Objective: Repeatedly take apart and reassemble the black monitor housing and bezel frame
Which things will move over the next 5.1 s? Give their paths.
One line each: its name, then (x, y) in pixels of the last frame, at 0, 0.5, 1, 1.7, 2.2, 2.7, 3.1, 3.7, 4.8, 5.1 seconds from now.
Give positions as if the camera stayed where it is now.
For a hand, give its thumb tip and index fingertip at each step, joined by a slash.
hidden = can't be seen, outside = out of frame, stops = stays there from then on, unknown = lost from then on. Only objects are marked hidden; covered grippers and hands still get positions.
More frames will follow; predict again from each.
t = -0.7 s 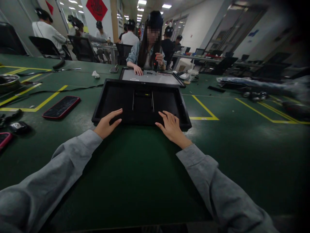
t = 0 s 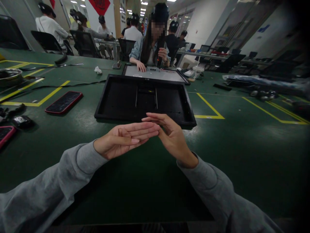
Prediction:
left hand: (138, 143)/(154, 123) (140, 147)/(156, 125) (140, 150)/(156, 127) (138, 148)/(153, 124) (140, 146)/(156, 122) (142, 146)/(157, 118) (137, 139)/(156, 124) (138, 139)/(157, 131) (138, 137)/(154, 131) (133, 133)/(148, 130)
right hand: (154, 125)/(148, 114) (150, 132)/(146, 122) (148, 132)/(146, 123) (152, 127)/(146, 122) (151, 127)/(153, 121) (145, 135)/(150, 122) (147, 133)/(151, 121) (149, 135)/(150, 121) (154, 131)/(151, 118) (158, 127)/(152, 118)

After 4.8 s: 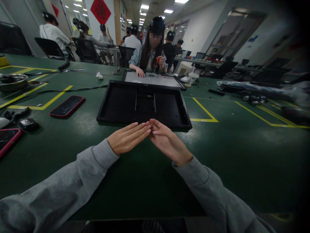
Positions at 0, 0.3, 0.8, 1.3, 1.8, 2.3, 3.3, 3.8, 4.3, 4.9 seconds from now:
left hand: (138, 138)/(153, 132) (134, 135)/(148, 132) (130, 127)/(136, 119) (134, 130)/(139, 123) (135, 128)/(139, 123) (131, 129)/(136, 124) (104, 112)/(101, 107) (101, 109)/(99, 104) (104, 111)/(103, 107) (104, 112)/(101, 108)
right hand: (153, 132)/(150, 121) (157, 129)/(151, 121) (161, 122)/(152, 117) (150, 132)/(145, 123) (150, 132)/(145, 123) (149, 132)/(145, 124) (185, 119)/(187, 113) (189, 118)/(191, 111) (187, 119)/(188, 113) (186, 120)/(187, 113)

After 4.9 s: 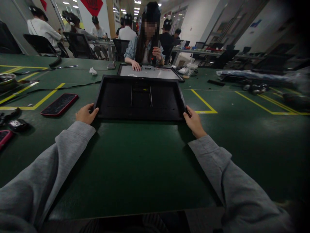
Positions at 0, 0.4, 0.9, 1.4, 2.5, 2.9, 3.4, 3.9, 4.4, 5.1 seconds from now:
black monitor bezel frame: (141, 97) (141, 96) (143, 41) (144, 61) (141, 97) stops
left hand: (98, 108)/(95, 104) (97, 108)/(96, 105) (81, 100)/(73, 91) (86, 100)/(81, 92) (97, 109)/(96, 106) stops
right hand: (183, 112)/(185, 105) (184, 111)/(186, 105) (201, 108)/(215, 91) (198, 108)/(208, 93) (184, 113)/(185, 104) (184, 113)/(184, 105) (185, 114)/(185, 105) (184, 113)/(184, 105) (184, 113)/(185, 107) (186, 111)/(186, 105)

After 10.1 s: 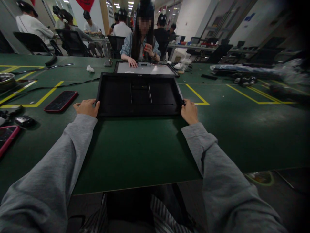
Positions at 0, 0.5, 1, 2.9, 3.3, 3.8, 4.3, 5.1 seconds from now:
black monitor bezel frame: (140, 94) (140, 94) (140, 94) (153, 97) (153, 96) (162, 95) (169, 95) (214, 91)
black monitor rear housing: (140, 95) (140, 95) (140, 95) (153, 99) (154, 98) (163, 98) (170, 97) (214, 96)
left hand: (98, 102)/(98, 101) (98, 102)/(96, 102) (93, 100)/(92, 96) (111, 109)/(109, 106) (111, 109)/(112, 105) (124, 110)/(123, 106) (124, 105)/(124, 103) (112, 104)/(113, 102)

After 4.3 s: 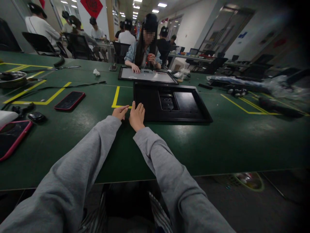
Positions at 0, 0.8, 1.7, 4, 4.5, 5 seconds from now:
black monitor bezel frame: (170, 101) (209, 100) (216, 101) (158, 110) (149, 109) (148, 108)
black monitor rear housing: (170, 103) (208, 104) (212, 105) (156, 110) (147, 109) (147, 109)
left hand: (129, 107)/(128, 106) (117, 106)/(118, 104) (118, 108)/(120, 105) unknown
right hand: (129, 113)/(134, 100) (179, 112)/(184, 106) (189, 106)/(193, 106) (161, 108)/(160, 101) (191, 114)/(196, 111) (189, 112)/(190, 106)

